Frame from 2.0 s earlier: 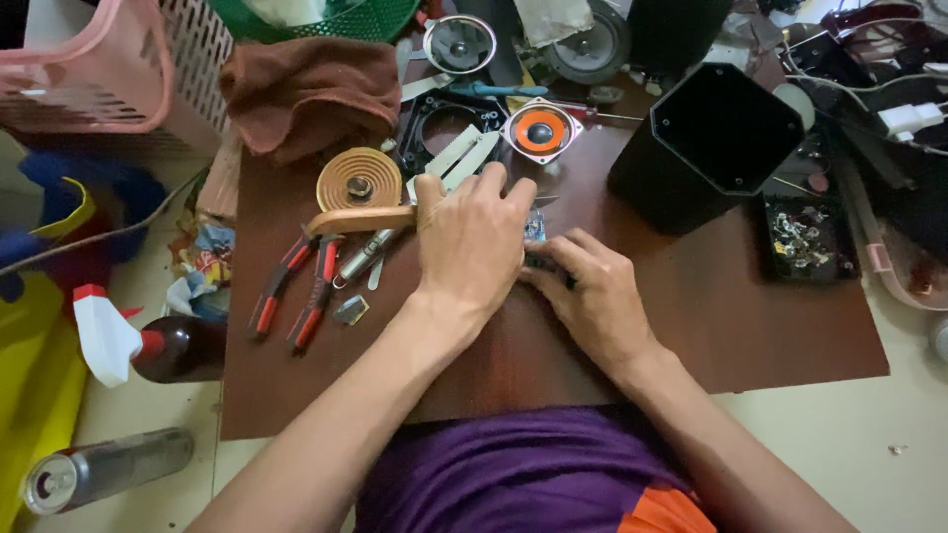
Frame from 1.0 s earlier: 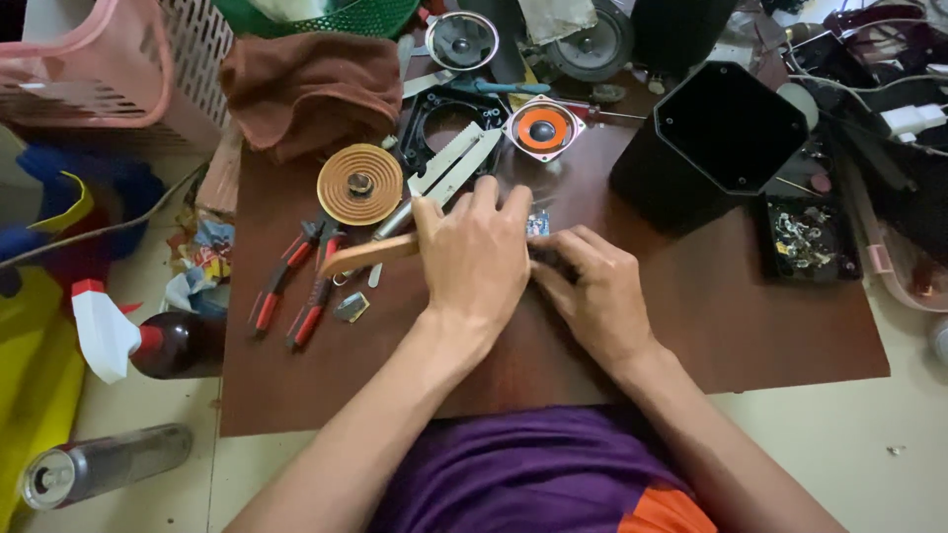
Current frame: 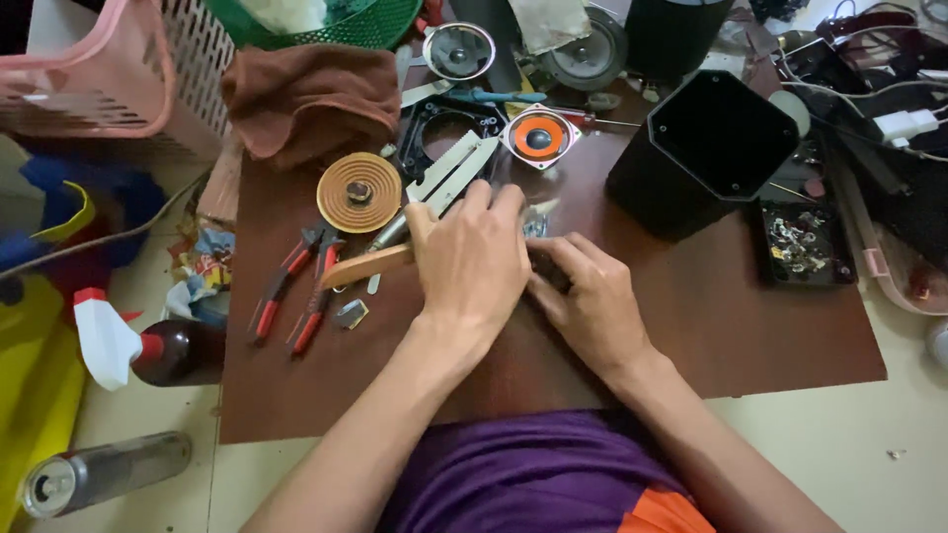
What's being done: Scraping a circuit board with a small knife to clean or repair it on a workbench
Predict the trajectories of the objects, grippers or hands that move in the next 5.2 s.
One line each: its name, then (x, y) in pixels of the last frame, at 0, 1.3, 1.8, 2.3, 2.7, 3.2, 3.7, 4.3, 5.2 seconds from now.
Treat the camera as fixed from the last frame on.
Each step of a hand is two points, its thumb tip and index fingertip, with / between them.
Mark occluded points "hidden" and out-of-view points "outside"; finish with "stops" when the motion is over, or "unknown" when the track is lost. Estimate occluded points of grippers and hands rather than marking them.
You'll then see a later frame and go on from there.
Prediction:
small knife with wooden handle: (430, 247) (418, 308) (435, 304) (433, 302) (440, 301) (434, 301) (436, 296) (449, 298) (451, 293)
small blue circuit board: (539, 240) (563, 210) (555, 212) (556, 208) (559, 204) (560, 204) stops
left hand: (511, 226)/(516, 212) (507, 264)/(495, 272) (506, 268)/(507, 269) (506, 260)/(501, 264) (502, 265)/(510, 263) (501, 265)/(513, 266) (506, 260)/(513, 262) (525, 240)/(514, 250) (530, 239)/(521, 245)
right hand: (521, 275)/(522, 246) (561, 206)/(582, 203) (562, 209)/(581, 184) (556, 201)/(580, 202) (556, 199)/(581, 201) (562, 197)/(583, 201) (562, 195)/(587, 201) (571, 193)/(588, 205) (573, 191)/(583, 208)

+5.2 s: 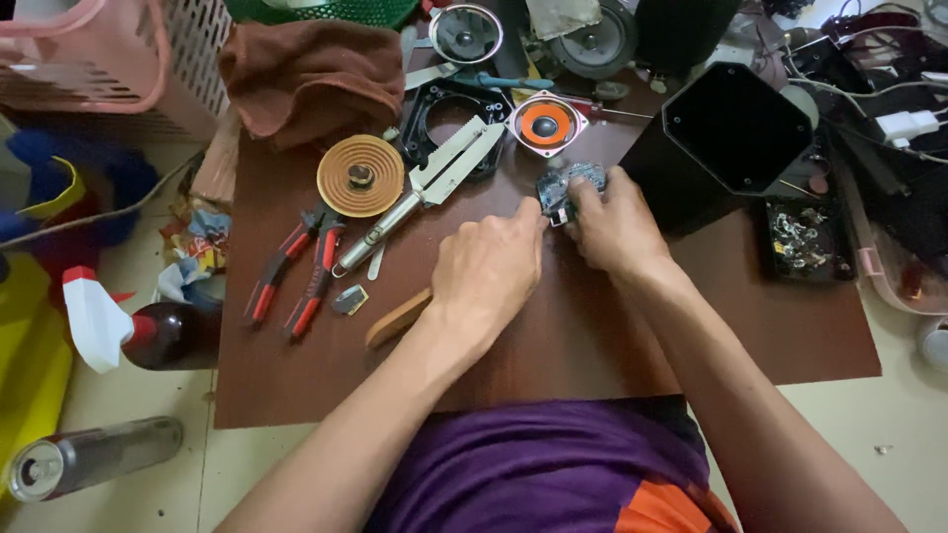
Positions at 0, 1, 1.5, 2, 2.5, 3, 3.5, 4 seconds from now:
small knife with wooden handle: (453, 280) (453, 279) (455, 279) (466, 285) (482, 276) stops
right hand: (578, 180)/(587, 199) (577, 180)/(587, 197) (578, 180)/(590, 197) (573, 186)/(590, 193) (564, 186)/(568, 191) (568, 184)/(570, 191) stops

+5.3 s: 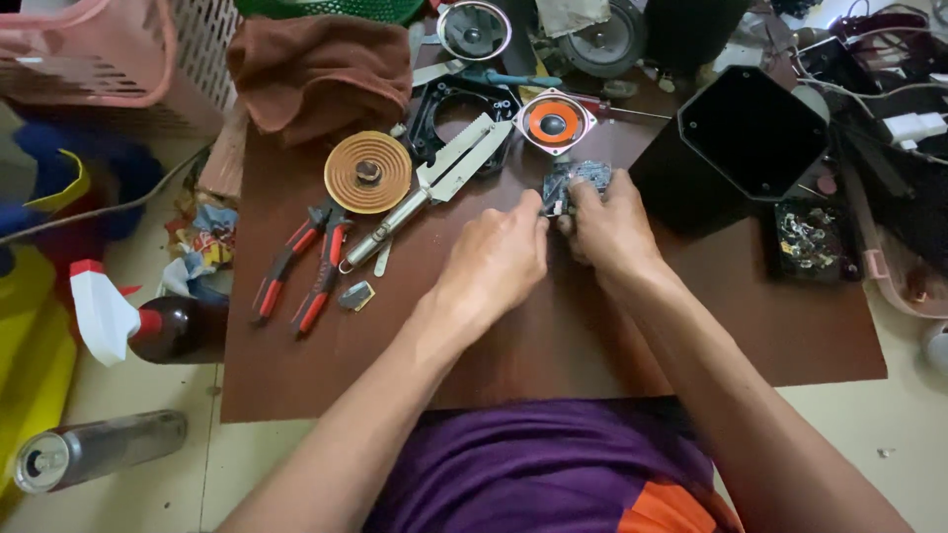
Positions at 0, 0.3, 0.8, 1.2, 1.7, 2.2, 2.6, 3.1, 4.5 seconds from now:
small knife with wooden handle: (489, 272) (488, 273) (487, 273) (490, 272) (485, 269) (488, 271) (480, 269) (451, 318) (461, 261)
left hand: (540, 225)/(532, 223) (536, 223)/(530, 224) (539, 224)/(531, 227) (538, 222)/(528, 224) (531, 212)/(525, 219) (536, 218)/(531, 224) (537, 221)/(528, 240) (494, 238)/(517, 230) (540, 227)/(548, 217)
right hand: (577, 181)/(579, 191) (562, 192)/(582, 204) (576, 181)/(578, 196) (576, 179)/(576, 195) (577, 182)/(582, 196) (576, 180)/(576, 193) (576, 182)/(581, 195) (567, 184)/(585, 189) (558, 188)/(574, 196)

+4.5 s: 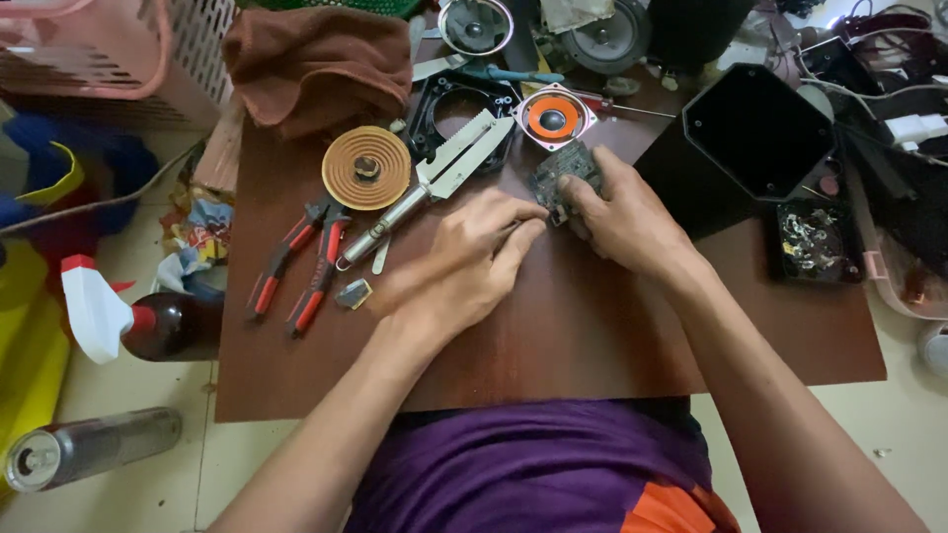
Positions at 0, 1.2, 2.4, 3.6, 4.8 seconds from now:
small knife with wooden handle: (461, 258) (454, 263) (448, 254) (473, 243) (485, 281)
right hand: (560, 183)/(576, 192) (563, 177)/(571, 192) (563, 176)/(571, 192) (576, 174)/(583, 192) (580, 170)/(592, 187)

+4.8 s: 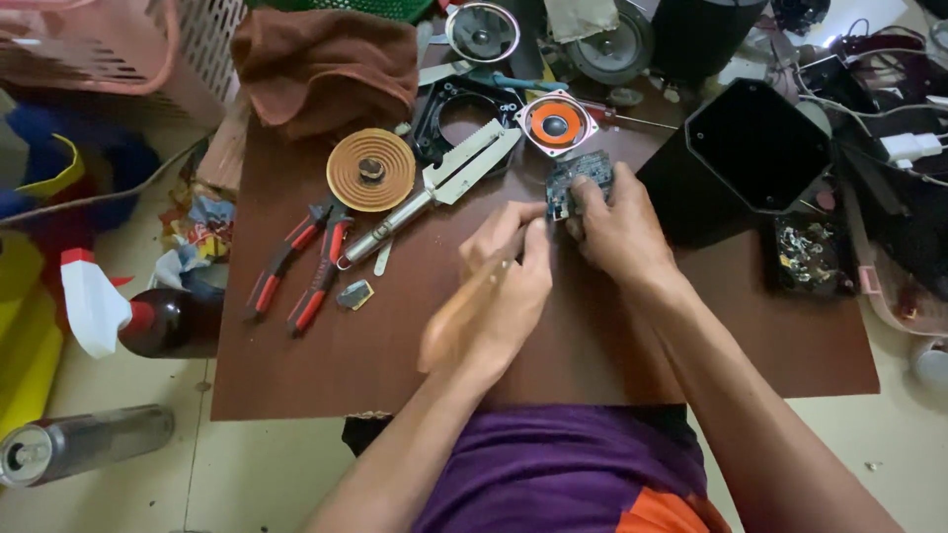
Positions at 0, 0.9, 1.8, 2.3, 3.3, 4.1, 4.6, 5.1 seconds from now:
small knife with wooden handle: (486, 284) (494, 274) (459, 283) (450, 271) (444, 260) (466, 283) (461, 285) (456, 272)
small blue circuit board: (579, 184) (579, 186) (579, 199) (579, 199) (564, 207) (556, 210) stops
left hand: (532, 221)/(546, 213) (540, 228)/(553, 219) (545, 234)/(561, 226) (542, 232)/(556, 224) (539, 238)/(552, 229) (543, 244)/(557, 239) (534, 239)/(549, 235) (540, 240)/(543, 235)
right hand: (582, 178)/(593, 194) (582, 180)/(587, 198) (580, 193)/(597, 183) (578, 191)/(603, 182) (580, 195)/(572, 226) (572, 196)/(571, 225) stops

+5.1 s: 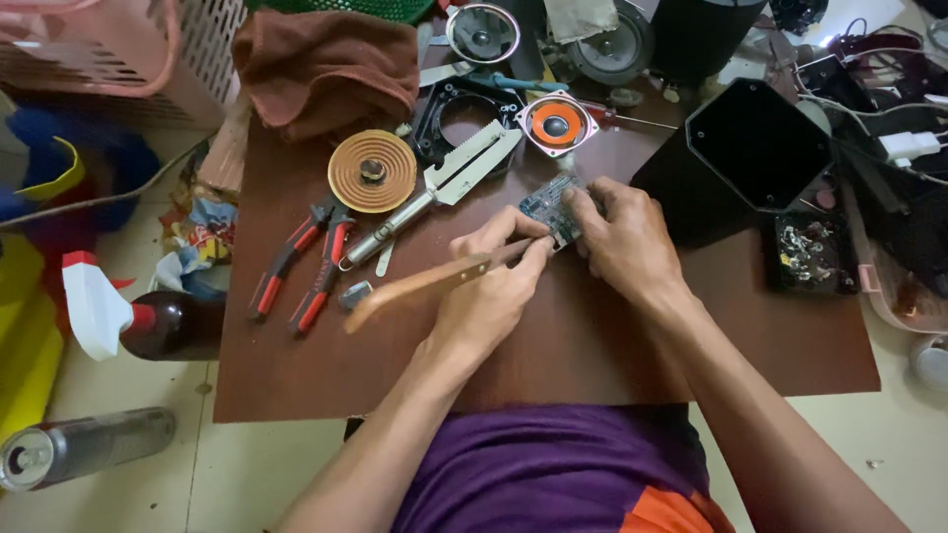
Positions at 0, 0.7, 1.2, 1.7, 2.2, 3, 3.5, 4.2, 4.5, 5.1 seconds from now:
small knife with wooden handle: (459, 272) (472, 281) (492, 314) (490, 308) (493, 305) (435, 223) (438, 192) (442, 205) (464, 229) (466, 240)
left hand: (543, 241)/(546, 235) (543, 240)/(548, 235) (552, 254)/(559, 250) (548, 248)/(553, 246) (551, 248)/(556, 245) (530, 230)/(533, 224) (539, 225)/(536, 219) (543, 226)/(542, 226) stops
right hand: (571, 197)/(573, 221) (572, 195)/(577, 223) (571, 192)/(584, 218) (572, 192)/(585, 220) (572, 194)/(587, 220) (571, 198)/(571, 207) (568, 196)/(563, 180) stops

